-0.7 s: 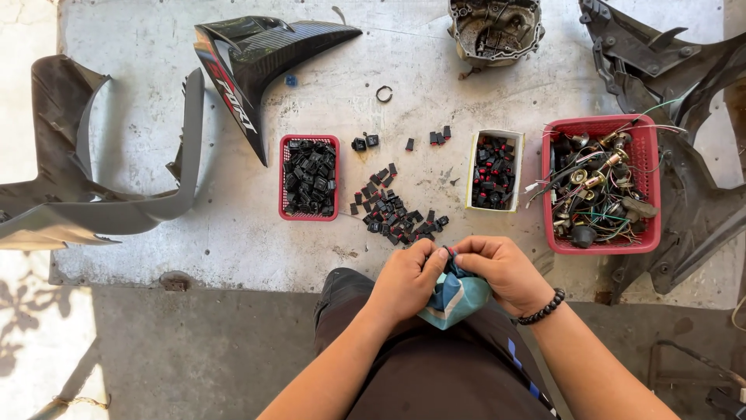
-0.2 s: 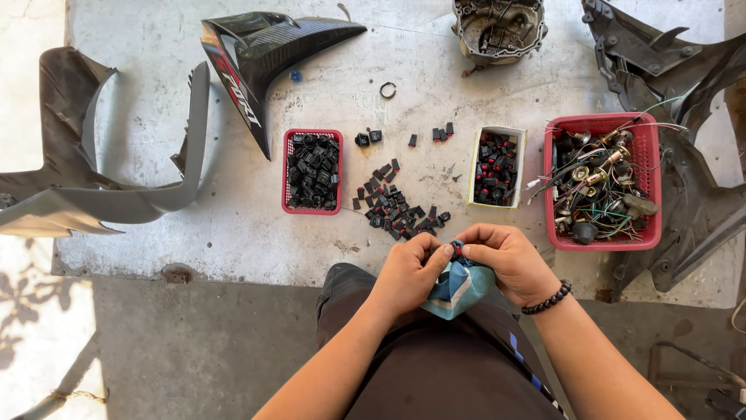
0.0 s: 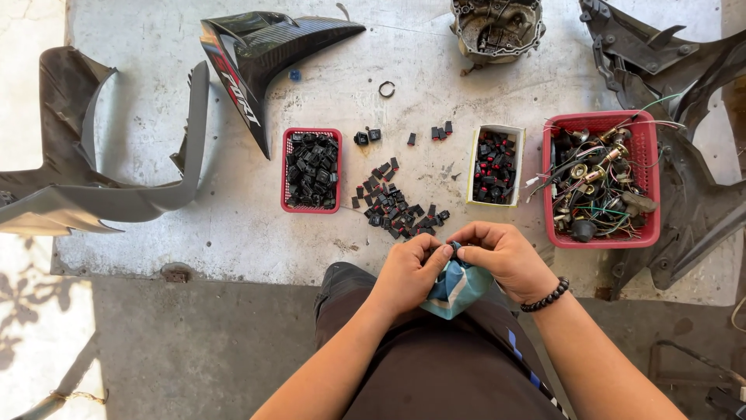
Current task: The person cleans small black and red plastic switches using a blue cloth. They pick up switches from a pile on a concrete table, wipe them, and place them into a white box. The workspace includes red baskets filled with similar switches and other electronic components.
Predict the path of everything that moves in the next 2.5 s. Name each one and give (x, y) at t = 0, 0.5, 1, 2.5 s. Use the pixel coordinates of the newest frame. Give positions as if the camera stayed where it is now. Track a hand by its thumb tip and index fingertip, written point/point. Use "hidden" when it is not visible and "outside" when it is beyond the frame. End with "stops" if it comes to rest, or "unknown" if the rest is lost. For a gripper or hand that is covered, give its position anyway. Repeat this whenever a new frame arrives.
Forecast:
blue cloth: (457, 289) (449, 280) (449, 276) (450, 271)
small black and red switch: (455, 247) (446, 238) (441, 234) (448, 229)
left hand: (445, 250)/(446, 262) (438, 241)/(442, 250) (435, 240)/(444, 238) (443, 237)/(452, 240)
right hand: (460, 252)/(452, 244) (453, 237)/(450, 230) (445, 247)/(447, 221) (451, 242)/(446, 226)

